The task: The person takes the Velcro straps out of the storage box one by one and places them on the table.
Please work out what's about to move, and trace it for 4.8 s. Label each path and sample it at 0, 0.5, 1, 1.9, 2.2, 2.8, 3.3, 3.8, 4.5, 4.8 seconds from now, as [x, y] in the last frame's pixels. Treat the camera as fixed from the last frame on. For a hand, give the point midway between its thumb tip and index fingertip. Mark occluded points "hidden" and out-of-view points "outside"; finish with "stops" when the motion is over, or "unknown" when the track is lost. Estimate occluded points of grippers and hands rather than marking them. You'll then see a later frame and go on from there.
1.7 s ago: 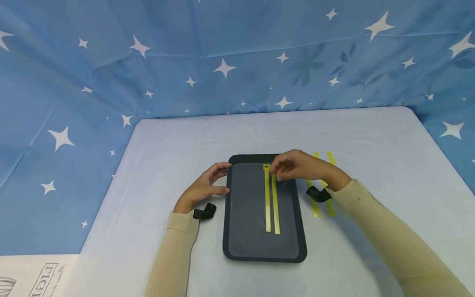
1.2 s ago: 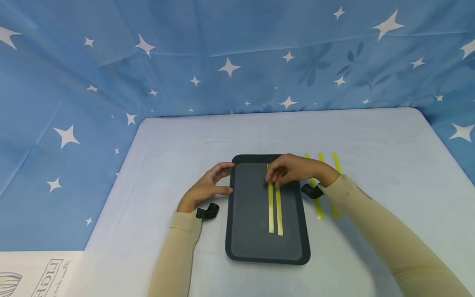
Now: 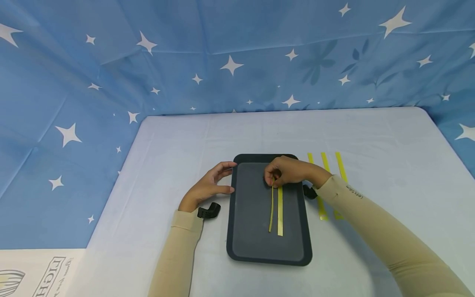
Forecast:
yellow Velcro strap: [272, 198] [264, 178] [264, 159] [288, 160] [297, 160] [315, 161] [330, 162] [345, 163] [357, 171] [361, 174]
right hand: [275, 187] [270, 176] [275, 168] [290, 163] [300, 162] [319, 163] [332, 163] [346, 164] [362, 172] [365, 175]

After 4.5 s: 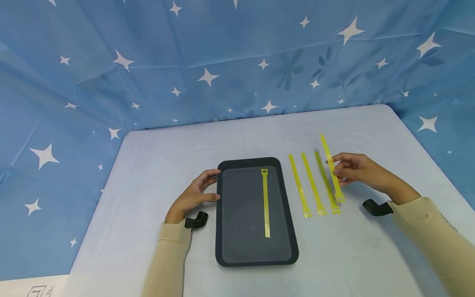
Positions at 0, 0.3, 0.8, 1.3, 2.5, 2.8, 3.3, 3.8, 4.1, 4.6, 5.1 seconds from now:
yellow Velcro strap: [332, 167] [336, 170] [338, 177] [338, 181] stops
right hand: [337, 168] [340, 170] [340, 175] [341, 180] [339, 172] [333, 169] [323, 169] [313, 171] [308, 171] [298, 171] [289, 172]

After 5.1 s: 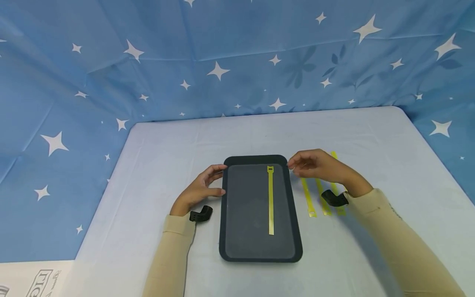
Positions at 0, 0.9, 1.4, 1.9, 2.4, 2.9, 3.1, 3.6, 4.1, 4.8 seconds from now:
yellow Velcro strap: [271, 200] [271, 200] [271, 200] [270, 199] [266, 197] [255, 185] [258, 178] [268, 166] [280, 163] [301, 160]
right hand: [296, 171] [280, 184] [273, 190] [272, 190] [271, 192] [264, 183] [263, 177] [270, 169] [283, 166] [304, 161]

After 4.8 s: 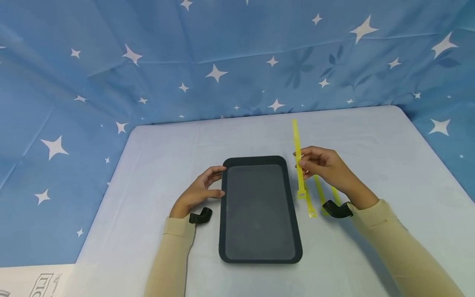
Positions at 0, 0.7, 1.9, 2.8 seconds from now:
yellow Velcro strap: [299, 160] [319, 163] [352, 169] [355, 179]
right hand: [302, 161] [324, 163] [355, 168] [358, 176]

